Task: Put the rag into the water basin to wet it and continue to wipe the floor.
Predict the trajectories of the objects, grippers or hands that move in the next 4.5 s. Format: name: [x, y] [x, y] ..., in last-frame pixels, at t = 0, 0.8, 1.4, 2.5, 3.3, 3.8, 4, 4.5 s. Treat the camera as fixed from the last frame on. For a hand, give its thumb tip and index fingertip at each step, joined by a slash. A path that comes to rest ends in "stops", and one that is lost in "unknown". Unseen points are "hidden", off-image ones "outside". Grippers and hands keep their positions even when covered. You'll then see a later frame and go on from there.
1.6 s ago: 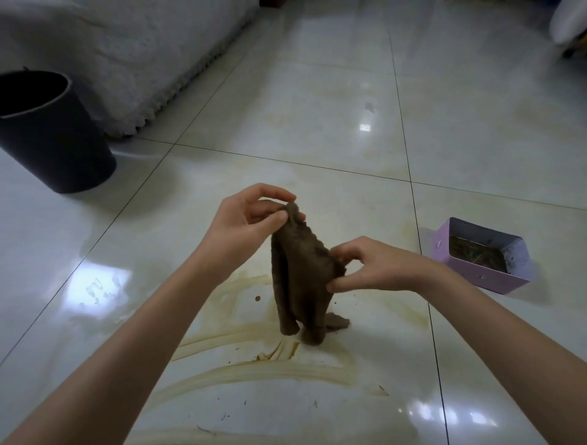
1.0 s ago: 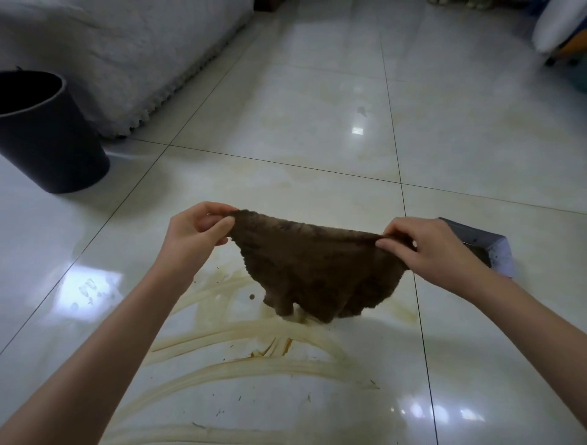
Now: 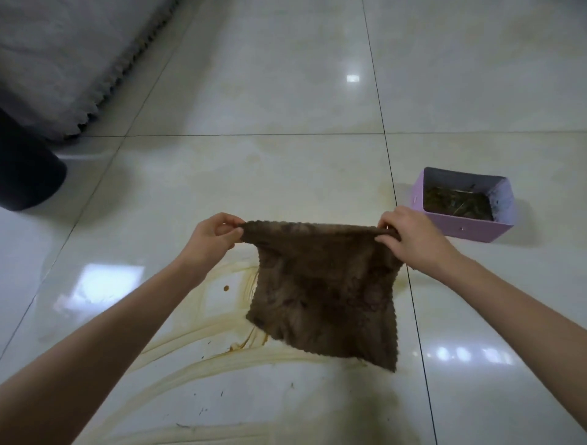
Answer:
brown rag: [326, 289] [318, 320] [334, 288] [322, 296] [320, 297] [314, 288] [327, 264] [288, 222]
left hand: [241, 229]/[246, 227] [263, 285]/[266, 266] [265, 267]/[262, 261] [316, 355]/[322, 345] [297, 277]/[301, 288] [242, 290]/[242, 266] [231, 292]/[215, 268] [230, 266]/[201, 245]
right hand: [376, 234]/[379, 232] [375, 305]/[376, 278] [408, 272]/[409, 268] [318, 356]/[321, 342] [349, 290]/[341, 290] [298, 321]/[302, 275] [324, 283]/[325, 262] [273, 230]/[279, 213]

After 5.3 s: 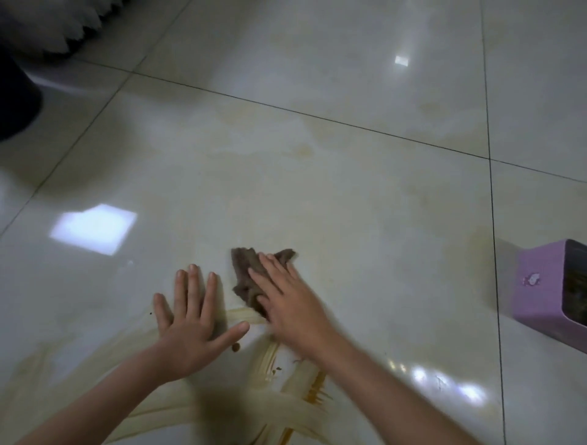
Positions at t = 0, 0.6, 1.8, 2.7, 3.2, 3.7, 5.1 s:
brown rag: [257, 275] [162, 278] [207, 181] [152, 273] [161, 296] [57, 238] outside
left hand: [248, 327]/[211, 268] [132, 313]/[106, 280] [104, 326]/[85, 293] [87, 324]/[75, 294] [102, 322]/[81, 294] outside outside
right hand: [258, 294]/[253, 268] [168, 300]/[156, 275] [221, 204]/[208, 178] [161, 270]/[141, 271] [167, 321]/[137, 303] [59, 248]/[45, 225] outside

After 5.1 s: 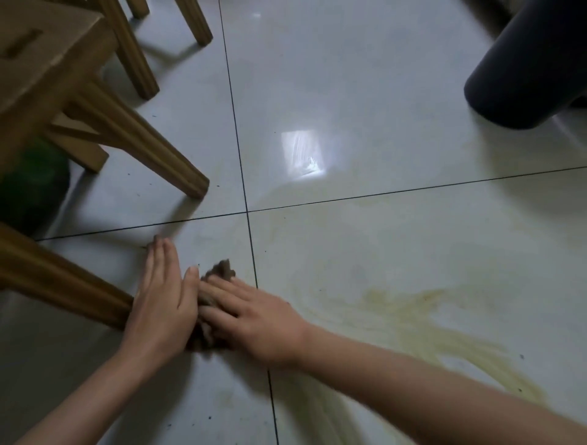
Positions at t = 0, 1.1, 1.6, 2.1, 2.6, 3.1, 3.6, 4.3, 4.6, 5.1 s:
brown rag: [211, 307] [244, 328] [265, 353] [311, 342] [367, 306] [417, 226] [503, 356] outside outside outside
left hand: [195, 267]/[167, 232] [192, 265]/[173, 241] [202, 273]/[176, 236] [281, 277]/[258, 234] [299, 284]/[267, 243] [299, 282]/[267, 243] [308, 282]/[275, 238] outside [556, 308]/outside outside
right hand: [221, 320]/[205, 301] [263, 328]/[248, 318] [284, 361]/[265, 349] [325, 360]/[306, 335] [378, 326]/[362, 298] [423, 245]/[416, 216] [507, 340]/[501, 309] outside outside outside

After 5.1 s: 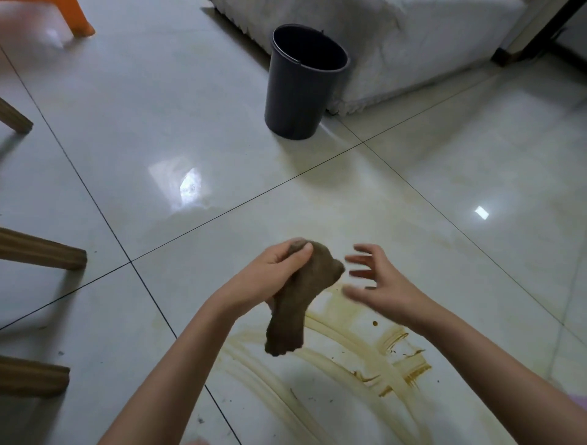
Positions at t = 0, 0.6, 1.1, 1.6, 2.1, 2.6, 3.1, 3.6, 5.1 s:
brown rag: [301, 292] [342, 275] [341, 229] [283, 285] [322, 243] [311, 272] [307, 217] [320, 205] [244, 248]
left hand: [313, 242]/[325, 256] [260, 258]/[258, 247] [248, 300]/[220, 275] [251, 297]/[221, 274] [254, 294]/[224, 272] [248, 293]/[223, 273] [228, 295]/[215, 271] [166, 302]/[138, 281] [154, 307]/[136, 285]
right hand: [339, 288]/[345, 247] [342, 253]/[339, 260] [323, 243]/[335, 223] [278, 306]/[268, 286] [303, 240]/[303, 218] [294, 268]/[301, 244] [291, 205]/[304, 192] [305, 194]/[314, 181] [227, 242]/[230, 220]

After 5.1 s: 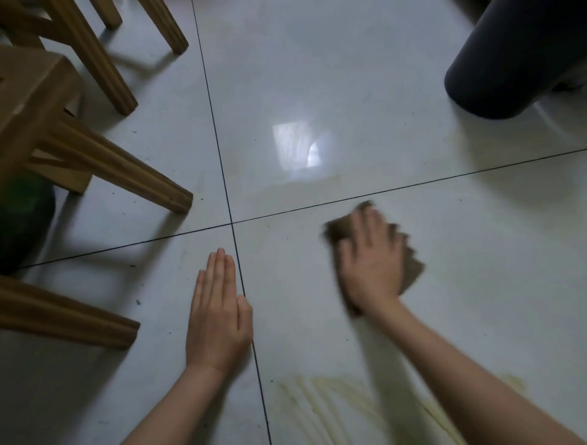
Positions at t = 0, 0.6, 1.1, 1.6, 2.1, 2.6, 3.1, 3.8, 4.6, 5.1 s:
brown rag: [369, 255] [309, 233] [394, 221] [439, 291] [433, 386] outside outside [549, 436] [510, 288] outside
left hand: [239, 294]/[228, 255] [237, 293]/[227, 254] [240, 294]/[235, 257] [271, 317]/[269, 270] [325, 347]/[325, 305] [442, 398]/[450, 342] [515, 417]/[495, 348] [428, 350]/[427, 312] [422, 339]/[430, 310] [433, 374]/[424, 329]
right hand: [348, 238]/[360, 210] [285, 223]/[279, 199] [378, 222]/[361, 197] [454, 287]/[433, 263] [425, 428]/[396, 394] outside outside outside/[531, 400] [506, 274]/[496, 264] outside/[585, 381]

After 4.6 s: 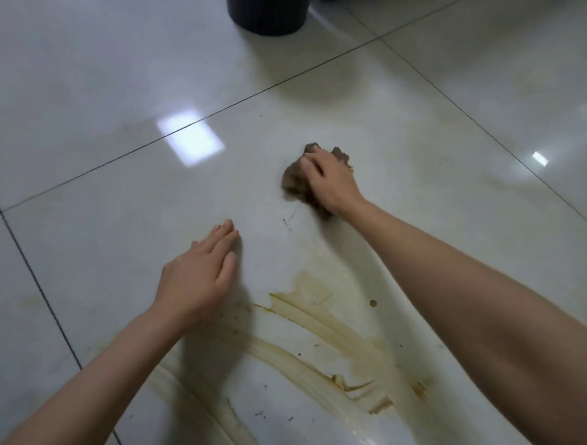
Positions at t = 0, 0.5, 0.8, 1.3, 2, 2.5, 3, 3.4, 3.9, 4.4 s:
brown rag: [314, 178] [369, 235] [312, 270] [507, 427] [504, 391] [364, 297] [380, 299] [396, 309] [502, 309] [393, 373]
left hand: [228, 247]/[238, 220] [236, 271]/[236, 239] [252, 282]/[254, 249] [261, 289]/[260, 258] [301, 264]/[311, 244] [299, 264]/[308, 256] [278, 266]/[310, 252] [272, 273]/[304, 260] [269, 290]/[295, 266] [275, 287]/[297, 263]
right hand: [302, 166]/[301, 163] [373, 236]/[352, 222] [324, 289]/[301, 273] [506, 403]/[503, 375] [492, 404]/[496, 370] [372, 325]/[359, 290] [386, 328]/[378, 289] [393, 332]/[388, 291] [515, 330]/[502, 287] [381, 399]/[358, 356]

